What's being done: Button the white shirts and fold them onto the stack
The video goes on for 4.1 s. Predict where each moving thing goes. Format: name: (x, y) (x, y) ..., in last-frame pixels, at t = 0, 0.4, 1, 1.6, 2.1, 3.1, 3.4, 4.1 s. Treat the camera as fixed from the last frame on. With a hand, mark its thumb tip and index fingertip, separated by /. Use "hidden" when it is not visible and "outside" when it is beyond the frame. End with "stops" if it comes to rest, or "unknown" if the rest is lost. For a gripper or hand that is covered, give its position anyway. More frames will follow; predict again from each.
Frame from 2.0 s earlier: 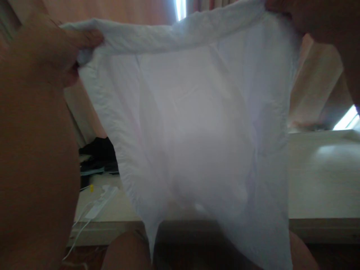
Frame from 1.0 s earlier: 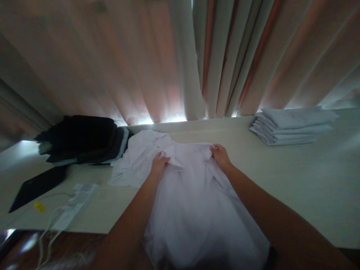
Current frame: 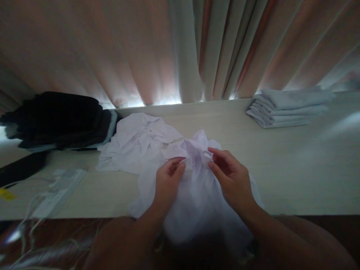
left hand: (185, 162)/(185, 160) (186, 162)/(192, 162) (184, 163)/(182, 165) (193, 172)/(192, 169) (193, 170)/(194, 169) (194, 172)/(194, 172) (197, 177)/(198, 176) (195, 176)/(198, 175)
right hand: (209, 163)/(209, 151) (197, 169)/(196, 165) (198, 170)/(198, 163) (196, 173)/(191, 165) (204, 168)/(198, 165) (199, 173)/(199, 172) (200, 173)/(200, 172) (203, 170)/(204, 170)

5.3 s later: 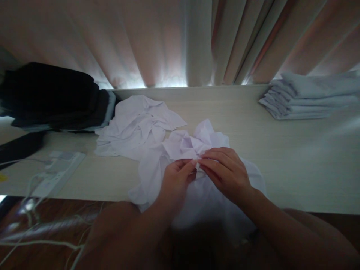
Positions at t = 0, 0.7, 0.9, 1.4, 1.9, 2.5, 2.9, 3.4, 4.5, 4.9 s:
white button-up shirt: (198, 184) (198, 182) (200, 181) (202, 182) (204, 181) (205, 180) (206, 180) (201, 175) (195, 174) (194, 175)
left hand: (197, 159)/(199, 163) (200, 166)/(203, 167) (201, 167)/(203, 167) (201, 172)/(202, 172) (203, 174)/(205, 174) (205, 175)/(204, 171) (207, 178)/(206, 168) (210, 187)/(210, 183) (209, 188)/(206, 184) (204, 199)/(203, 194)
right hand: (204, 167)/(200, 163) (205, 172)/(205, 167) (206, 174)/(205, 169) (207, 176)/(206, 171) (207, 178)/(206, 174) (208, 177)/(207, 171) (209, 179)/(208, 172) (211, 186)/(211, 179) stops

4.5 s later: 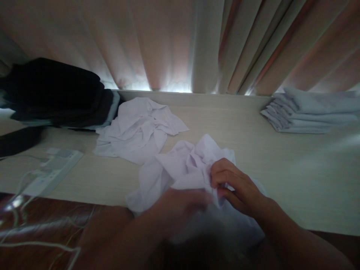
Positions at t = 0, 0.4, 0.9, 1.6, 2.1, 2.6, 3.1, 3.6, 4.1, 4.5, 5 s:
white button-up shirt: (198, 184) (197, 185) (199, 186) (201, 183) (206, 189) (206, 187) (205, 192) (203, 194) (203, 192) (201, 189) (204, 193)
left hand: (212, 200)/(209, 196) (206, 211)/(206, 206) (207, 215)/(205, 211) (212, 201)/(206, 201) (209, 189)/(201, 195) (211, 195)/(204, 197) (209, 190)/(201, 199) (208, 189)/(197, 201) (206, 179)/(203, 187) (193, 165)/(193, 168) (205, 167)/(200, 173)
right hand: (217, 198)/(215, 191) (216, 198)/(213, 193) (220, 204)/(217, 198) (221, 200)/(217, 196) (212, 193)/(209, 191) (212, 195)/(214, 193) (211, 200)/(211, 199) (212, 200)/(209, 200) (211, 190)/(209, 188) (212, 171)/(213, 175) (207, 169)/(212, 181)

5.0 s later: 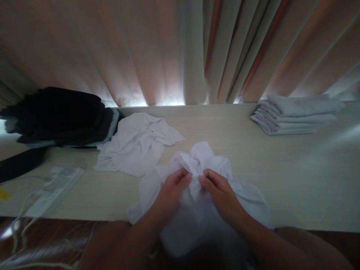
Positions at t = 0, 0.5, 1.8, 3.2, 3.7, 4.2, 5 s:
left hand: (196, 174)/(193, 180) (194, 171)/(194, 180) (184, 161)/(181, 167) (192, 174)/(192, 173) (188, 172)/(188, 172) (194, 179)/(192, 182) (192, 179)/(186, 183)
right hand: (199, 176)/(205, 187) (201, 175)/(205, 187) (203, 172)/(202, 165) (196, 176)/(197, 177) (197, 178)/(199, 177) (195, 182)/(193, 181) (194, 182)/(191, 180)

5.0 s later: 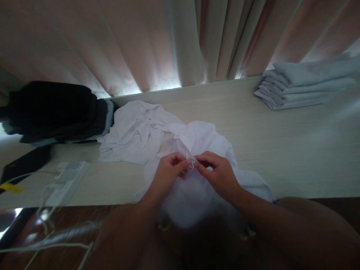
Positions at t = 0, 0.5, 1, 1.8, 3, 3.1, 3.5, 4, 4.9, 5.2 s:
left hand: (192, 161)/(187, 165) (191, 163)/(189, 167) (190, 163)/(193, 166) (190, 163)/(192, 170) (192, 167)/(190, 175) (193, 168)/(190, 175) stops

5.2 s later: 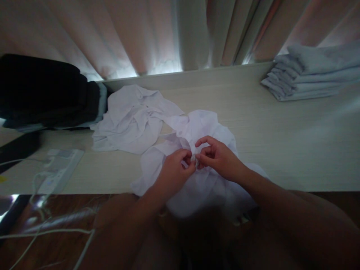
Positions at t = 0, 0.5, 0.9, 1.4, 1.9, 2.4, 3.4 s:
left hand: (194, 161)/(191, 164) (193, 160)/(192, 164) (195, 161)/(194, 165) (199, 161)/(197, 168) (199, 158)/(198, 165) (201, 160)/(199, 165) (194, 145)/(195, 154)
right hand: (197, 157)/(196, 148) (197, 158)/(196, 150) (197, 158)/(199, 157) (198, 157)/(202, 157) (201, 155)/(203, 153) (201, 157)/(203, 155) (199, 153)/(205, 158)

